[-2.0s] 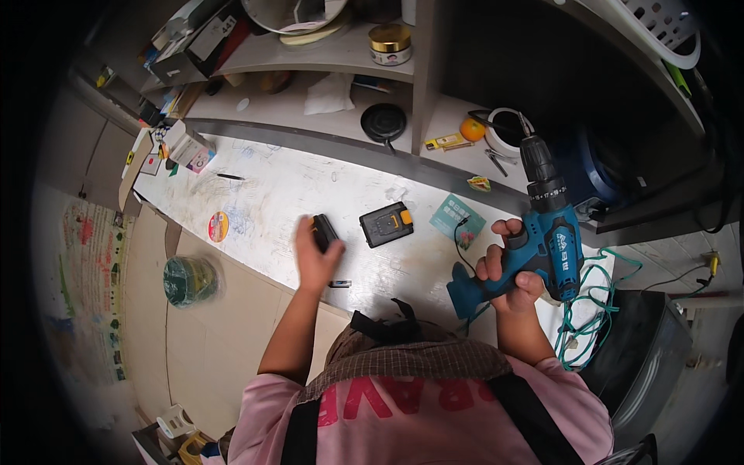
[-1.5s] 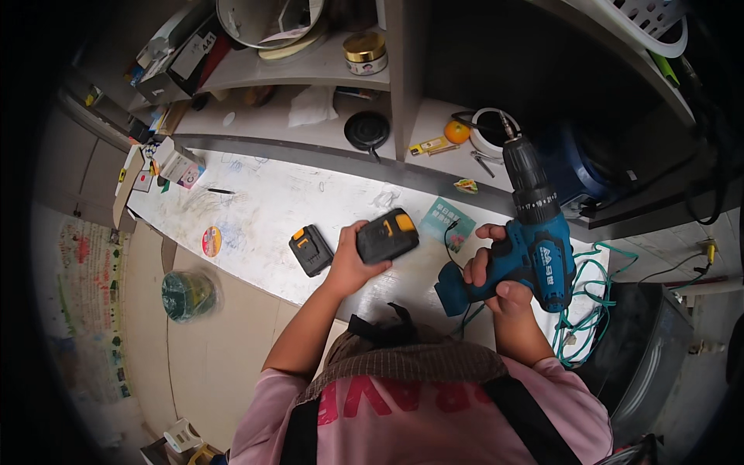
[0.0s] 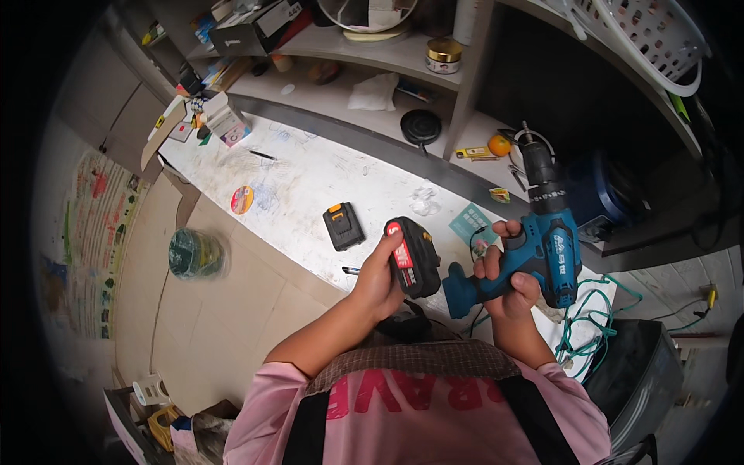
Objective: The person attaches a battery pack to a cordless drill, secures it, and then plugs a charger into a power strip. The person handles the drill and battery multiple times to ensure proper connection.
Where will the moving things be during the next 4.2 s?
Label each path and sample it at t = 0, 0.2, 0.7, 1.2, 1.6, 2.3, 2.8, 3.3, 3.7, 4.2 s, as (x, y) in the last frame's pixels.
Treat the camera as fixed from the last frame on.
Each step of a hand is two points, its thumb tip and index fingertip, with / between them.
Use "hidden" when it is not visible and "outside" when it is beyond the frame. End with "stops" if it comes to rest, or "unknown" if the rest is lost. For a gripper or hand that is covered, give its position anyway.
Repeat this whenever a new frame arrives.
blue cordless drill: (539, 248) (530, 247) (547, 264) (561, 268) (562, 263) (536, 254) (539, 253) (540, 257) (545, 267) (558, 278)
black battery pack with red label: (413, 257) (410, 265) (412, 274) (421, 288) (425, 287) (421, 285) (421, 288) stops
left hand: (395, 232)/(417, 231) (390, 244)/(405, 217) (391, 263)/(402, 217) (408, 303)/(416, 240) (415, 309)/(415, 236) (407, 297)/(410, 240) (406, 297)/(411, 240) (404, 301)/(409, 241) (409, 305)/(413, 241) (413, 309)/(417, 243)
right hand: (516, 278)/(508, 220) (503, 279)/(491, 221) (514, 311)/(504, 236) (514, 321)/(509, 242) (513, 313)/(506, 231) (499, 296)/(493, 250) (498, 305)/(490, 244) (496, 319)/(493, 254) (503, 325)/(505, 273) (506, 335)/(512, 282)

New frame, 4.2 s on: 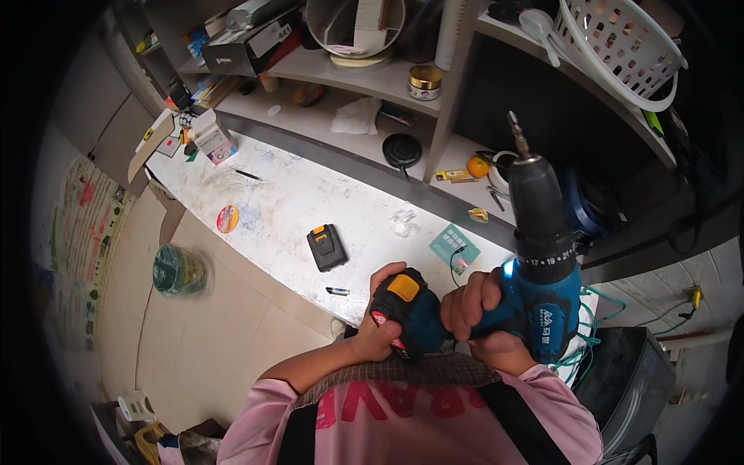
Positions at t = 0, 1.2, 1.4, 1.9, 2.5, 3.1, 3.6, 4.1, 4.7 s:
blue cordless drill: (537, 293) (552, 278) (564, 268) (544, 233) (544, 243) (507, 280) (533, 265) (537, 264) (508, 280)
black battery pack with red label: (403, 309) (415, 303) (427, 304) (443, 307) (438, 284) (437, 287) (436, 292) (444, 284) (448, 279)
left hand: (398, 326)/(401, 263) (370, 293)/(392, 249) (374, 290)/(406, 254) (386, 289)/(416, 263) (389, 286)/(413, 275) (368, 274)/(390, 268) (376, 277)/(399, 273) (380, 278)/(401, 276) (372, 272)/(394, 269)
right hand: (488, 347)/(492, 298) (511, 325)/(512, 282) (538, 310)/(531, 270) (547, 269)/(524, 235) (520, 270)/(515, 244) (455, 314)/(466, 284) (495, 299)/(497, 263) (495, 288)/(502, 257) (459, 301)/(469, 284)

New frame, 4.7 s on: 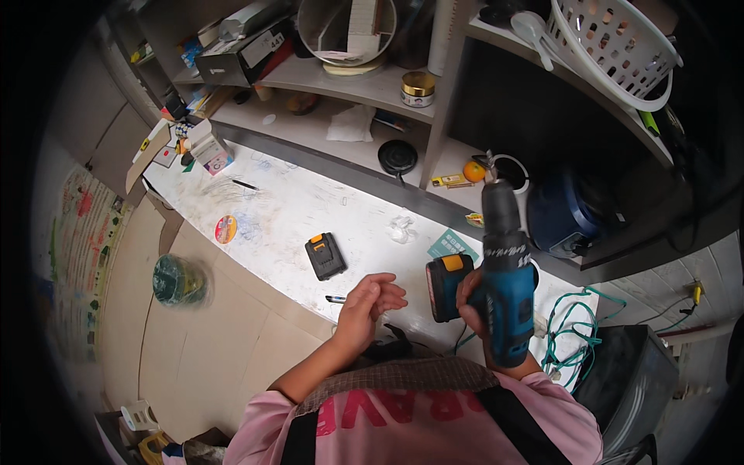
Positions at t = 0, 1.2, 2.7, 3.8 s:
blue cordless drill: (506, 285) (437, 331) (513, 287) (507, 284)
black battery pack with yellow latch: (325, 256) (325, 256) (327, 246) (343, 252)
black battery pack with red label: (446, 286) hidden (433, 309) (428, 326)
left hand: (370, 281)/(392, 277) (388, 279)/(414, 254) (346, 261)/(312, 236) (349, 272)/(328, 229)
right hand: (457, 308)/(467, 290) (428, 331)/(426, 314) (472, 319)/(479, 286) (487, 324)/(475, 281)

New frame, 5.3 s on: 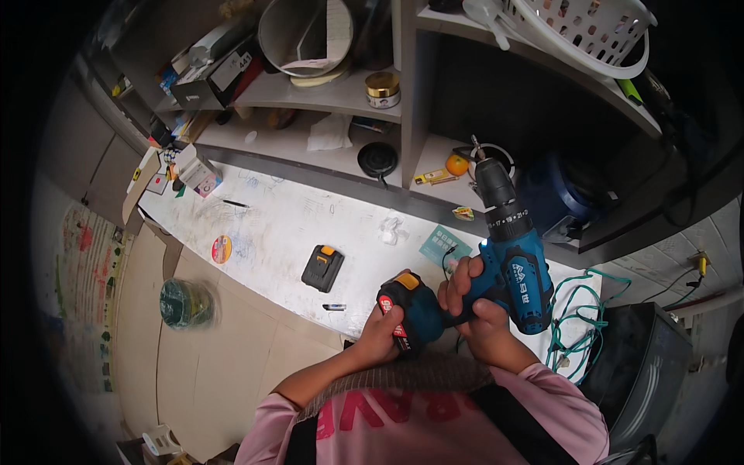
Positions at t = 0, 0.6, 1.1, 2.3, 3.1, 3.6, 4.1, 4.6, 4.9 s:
blue cordless drill: (509, 267) (502, 272) (515, 275) (430, 244) (496, 261) (500, 269) (485, 254) (491, 265) (494, 261)
black battery pack with red label: (403, 309) (392, 314) (400, 316) (437, 298) (381, 307) (381, 312) (372, 306) (375, 321) (387, 327)
left hand: (395, 304)/(408, 277) (377, 313)/(390, 275) (400, 321)/(399, 276) (375, 280)/(411, 265) (354, 284)/(378, 260) (350, 292)/(375, 262) (342, 292)/(366, 263) (354, 311)/(363, 274) (393, 339)/(384, 281)
right hand: (479, 307)/(473, 266) (474, 317)/(451, 252) (487, 311)/(472, 253) (454, 239)/(419, 247) (459, 299)/(446, 243) (465, 317)/(444, 238) (459, 280)/(432, 231) (468, 299)/(432, 247) (484, 296)/(439, 245)

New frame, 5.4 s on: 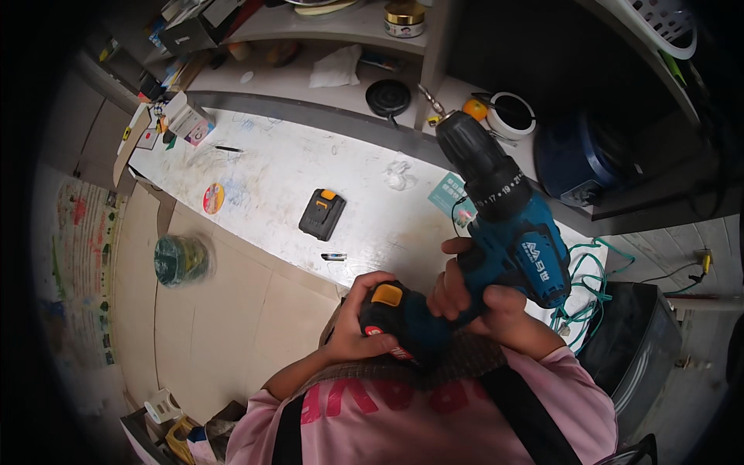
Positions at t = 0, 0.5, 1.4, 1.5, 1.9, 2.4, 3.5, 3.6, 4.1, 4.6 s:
blue cordless drill: (511, 244) (542, 292) (409, 333) (409, 346) (428, 324) (402, 360) (470, 189) (463, 188) (451, 138) (447, 125)
black battery pack with red label: (393, 321) (389, 325) (384, 292) (386, 297) (384, 301) (383, 306) (339, 269) (321, 274) (299, 275) (296, 275)
left hand: (395, 342)/(389, 274) (376, 309)/(414, 278) (377, 311)/(395, 291) (382, 316)/(396, 290) (400, 313)/(413, 297) (380, 329)/(397, 308) (305, 300)/(326, 256) (290, 305)/(318, 261) (268, 309)/(305, 261) (250, 279)/(300, 250)
right hand: (497, 294)/(443, 238) (496, 366)/(447, 313) (419, 352)/(379, 325) (425, 358)/(379, 331) (437, 363)/(383, 334) (423, 364)/(360, 332) (486, 218)/(491, 165) (484, 217)/(488, 164) (470, 162)/(476, 123) (464, 153)/(471, 128)

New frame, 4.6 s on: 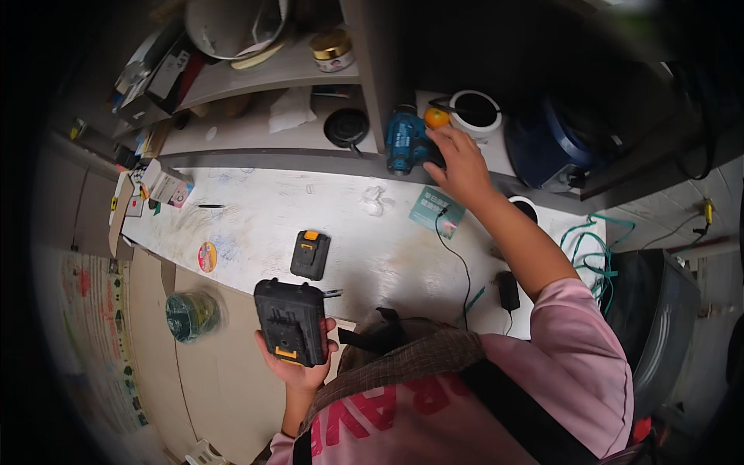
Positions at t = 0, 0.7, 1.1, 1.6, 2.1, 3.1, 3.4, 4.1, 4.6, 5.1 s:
black battery pack with yellow latch: (309, 255) (309, 255) (309, 255) (309, 255) (309, 255) (309, 255) (309, 255) (272, 183) (270, 82) (369, 221)
black battery pack with red label: (292, 322) (323, 302) (344, 299) (337, 302) (337, 297) (349, 305) (398, 279) (440, 257) stops
black charger with cable: (462, 260) (467, 279) (468, 281) (469, 276) (427, 288) (377, 330) (415, 293) (467, 282) (470, 293) (467, 283)
left hand: (251, 333)/(290, 299) (291, 323)/(320, 268) (310, 313)/(341, 277) (307, 315)/(333, 281) (313, 313)/(324, 276) (346, 326)/(329, 287) (359, 284)/(338, 260) (281, 210)/(246, 175) (263, 84)/(262, 73) (357, 273)/(270, 216)
right hand: (432, 165)/(434, 139) (433, 224)/(450, 217) (437, 224)/(454, 223) (443, 214)/(456, 216) (411, 248)/(414, 252) (375, 322)/(387, 315) (412, 280)/(421, 277) (454, 261)/(456, 250) (479, 274)/(484, 266) (466, 283)/(469, 274)

